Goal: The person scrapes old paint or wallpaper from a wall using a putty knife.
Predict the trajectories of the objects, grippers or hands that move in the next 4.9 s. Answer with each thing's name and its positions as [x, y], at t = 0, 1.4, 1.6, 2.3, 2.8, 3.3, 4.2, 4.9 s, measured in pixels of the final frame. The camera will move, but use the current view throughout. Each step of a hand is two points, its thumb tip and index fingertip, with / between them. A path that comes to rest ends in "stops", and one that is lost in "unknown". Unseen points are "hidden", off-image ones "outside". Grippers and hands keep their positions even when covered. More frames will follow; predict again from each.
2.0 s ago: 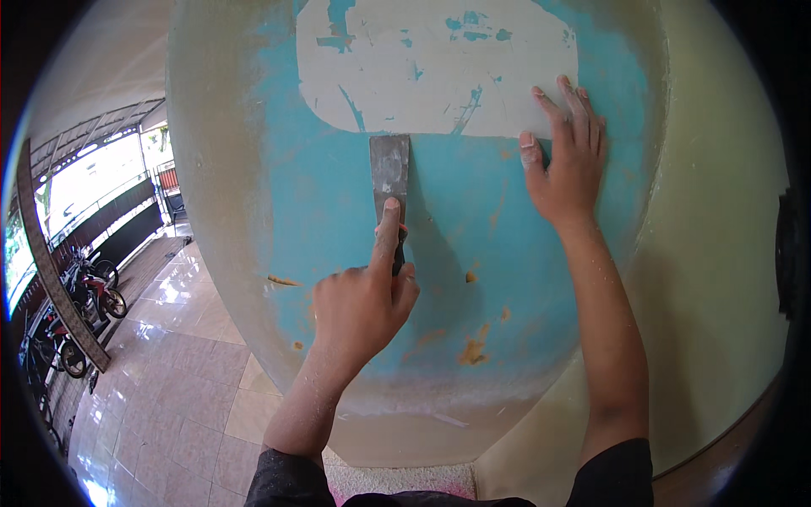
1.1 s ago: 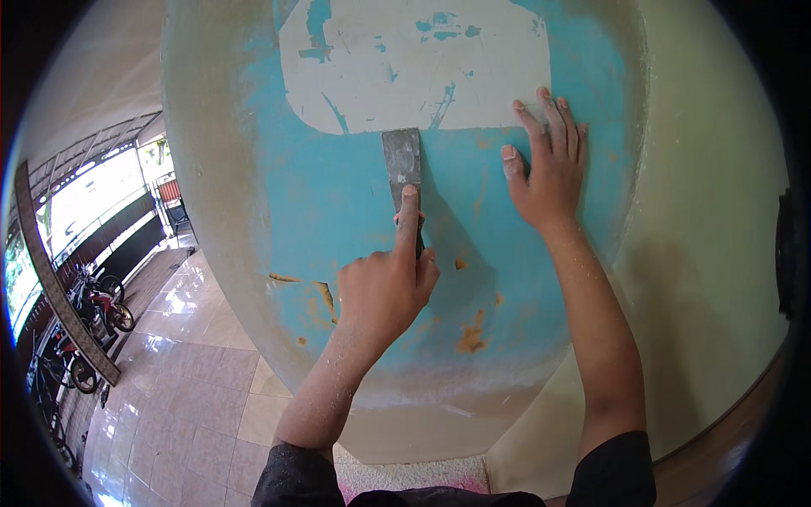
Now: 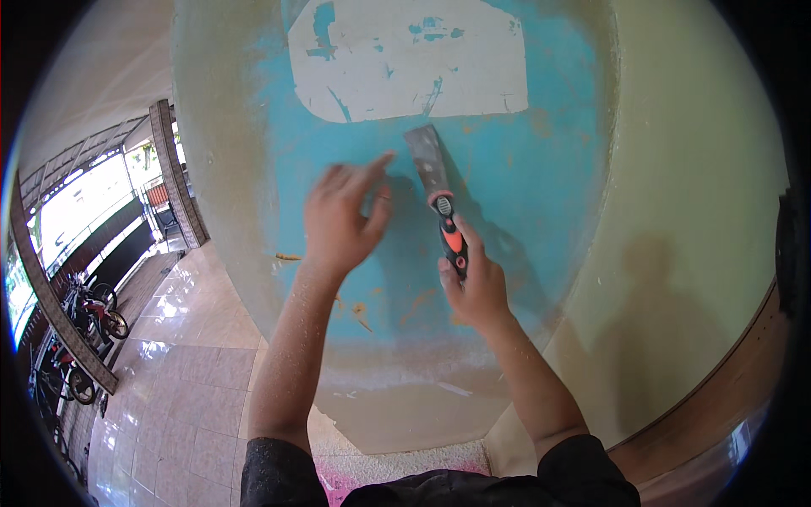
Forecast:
putty knife with black and orange handle: [440, 196] [533, 180] [538, 187] [551, 175] [520, 211] [510, 186] [517, 191] [522, 151]
left hand: [383, 197]/[387, 147] [354, 200]/[344, 156] [356, 200]/[344, 156] [353, 202]/[344, 158] [353, 207]/[344, 166] [352, 223]/[337, 187] [328, 201]/[318, 156] [326, 147]/[326, 97]
right hand: [441, 272]/[458, 224] [531, 233]/[550, 203] [539, 234]/[555, 205] [554, 223]/[568, 192] [521, 260]/[537, 223] [505, 243]/[519, 203] [509, 239]/[526, 205] [514, 198]/[535, 159]

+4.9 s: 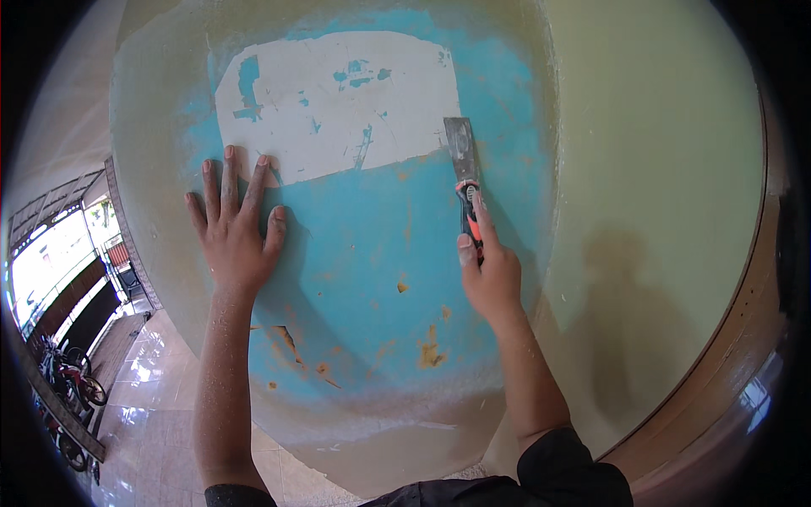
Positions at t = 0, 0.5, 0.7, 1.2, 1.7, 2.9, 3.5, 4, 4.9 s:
putty knife with black and orange handle: [466, 185] [444, 182] [447, 245] [442, 219] [431, 241] [402, 237] [391, 239] [418, 240] [431, 178]
left hand: [266, 209]/[259, 157] [268, 240]/[254, 193] [281, 248]/[266, 200] [279, 256]/[263, 211] unknown
right hand: [464, 235]/[480, 191] [442, 248]/[460, 195] [442, 295]/[460, 247] [442, 282]/[457, 231] [428, 296]/[445, 248] [398, 301]/[413, 245] [387, 301]/[401, 245] [425, 289]/[434, 246] [475, 203]/[458, 171]

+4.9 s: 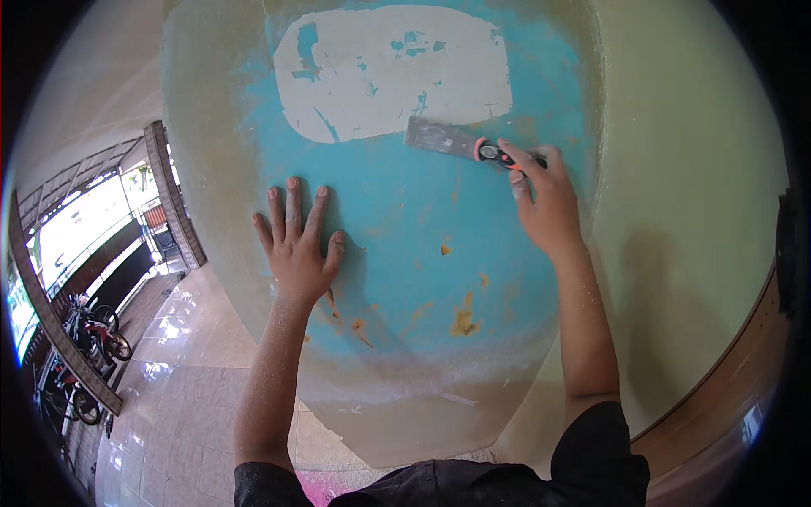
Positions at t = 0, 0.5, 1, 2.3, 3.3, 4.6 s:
putty knife with black and orange handle: [478, 148] [402, 176] [353, 211] [296, 206] [286, 179] [270, 111]
left hand: [331, 233]/[318, 189] [335, 236]/[323, 189] [382, 269]/[335, 222] [321, 265]/[282, 207] [305, 238]/[274, 178] [281, 161]/[263, 110]
right hand: [518, 176]/[504, 144] [435, 221]/[429, 182] [377, 280]/[372, 221] [488, 113]/[485, 77] [488, 118]/[482, 78] unknown

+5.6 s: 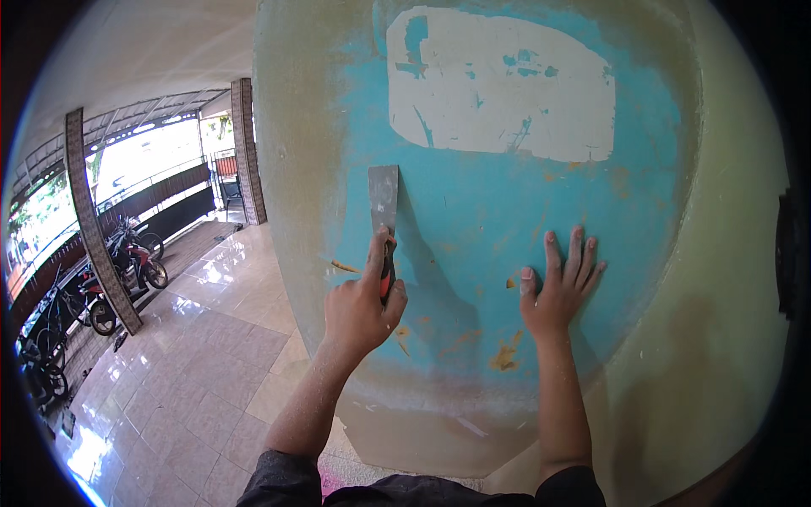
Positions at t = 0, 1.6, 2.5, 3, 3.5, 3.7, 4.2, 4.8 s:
putty knife with black and orange handle: [383, 232] [367, 126] [461, 332] [566, 325] [583, 288] [611, 260] [590, 260] [558, 254]
left hand: [391, 290]/[374, 230] [371, 180]/[364, 121] [468, 385]/[453, 327] [436, 317]/[434, 278] [433, 218]/[435, 172] [438, 210]/[438, 163] [439, 205]/[424, 164] [436, 212]/[424, 170]
right hand: [530, 266]/[549, 232] [540, 189]/[555, 143] [461, 384]/[463, 343] [560, 351]/[553, 330] [573, 324]/[589, 303] [605, 297]/[618, 273] [584, 311]/[597, 272] [546, 305]/[541, 283]

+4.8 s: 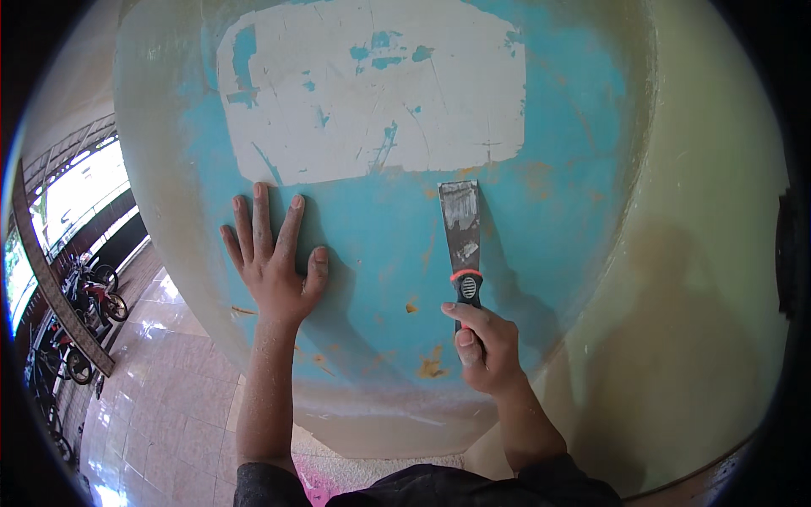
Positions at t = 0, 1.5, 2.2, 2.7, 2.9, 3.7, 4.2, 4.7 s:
putty knife with black and orange handle: [465, 271] [445, 273] [430, 268] [421, 276] [439, 259] [512, 214] [581, 215] [536, 135]
right hand: [455, 332]/[445, 309] [436, 335]/[421, 309] [419, 333]/[407, 308] [408, 335]/[400, 303] [448, 315]/[450, 279] [540, 243]/[544, 224] [552, 270]/[579, 241] [511, 211]/[544, 166]

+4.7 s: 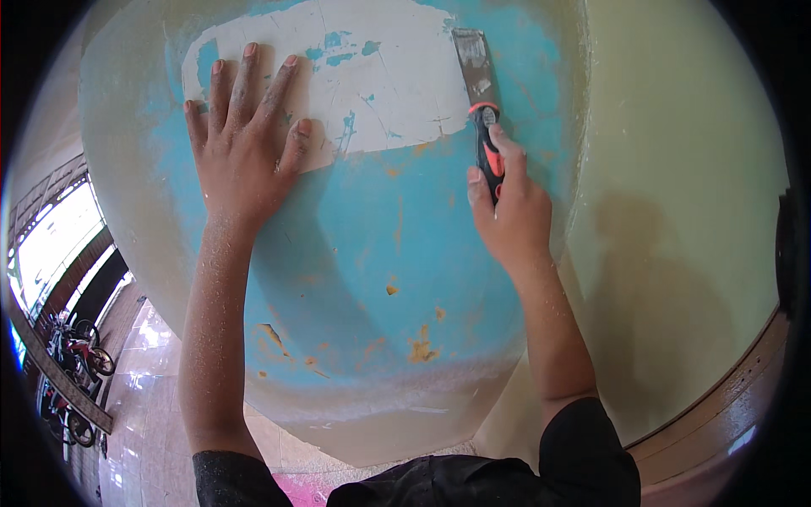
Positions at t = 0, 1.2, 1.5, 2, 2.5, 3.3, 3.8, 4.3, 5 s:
putty knife with black and orange handle: [483, 109] [464, 98] [465, 96] [455, 98] [449, 81] [468, 243] [440, 291] [380, 322] [251, 267]
right hand: [470, 181]/[494, 136] [454, 164]/[476, 121] [454, 162]/[476, 118] [449, 158]/[469, 115] [446, 151]/[466, 105] [452, 294]/[477, 261] [423, 339]/[446, 308] [401, 372]/[397, 334] [439, 111]/[432, 56]

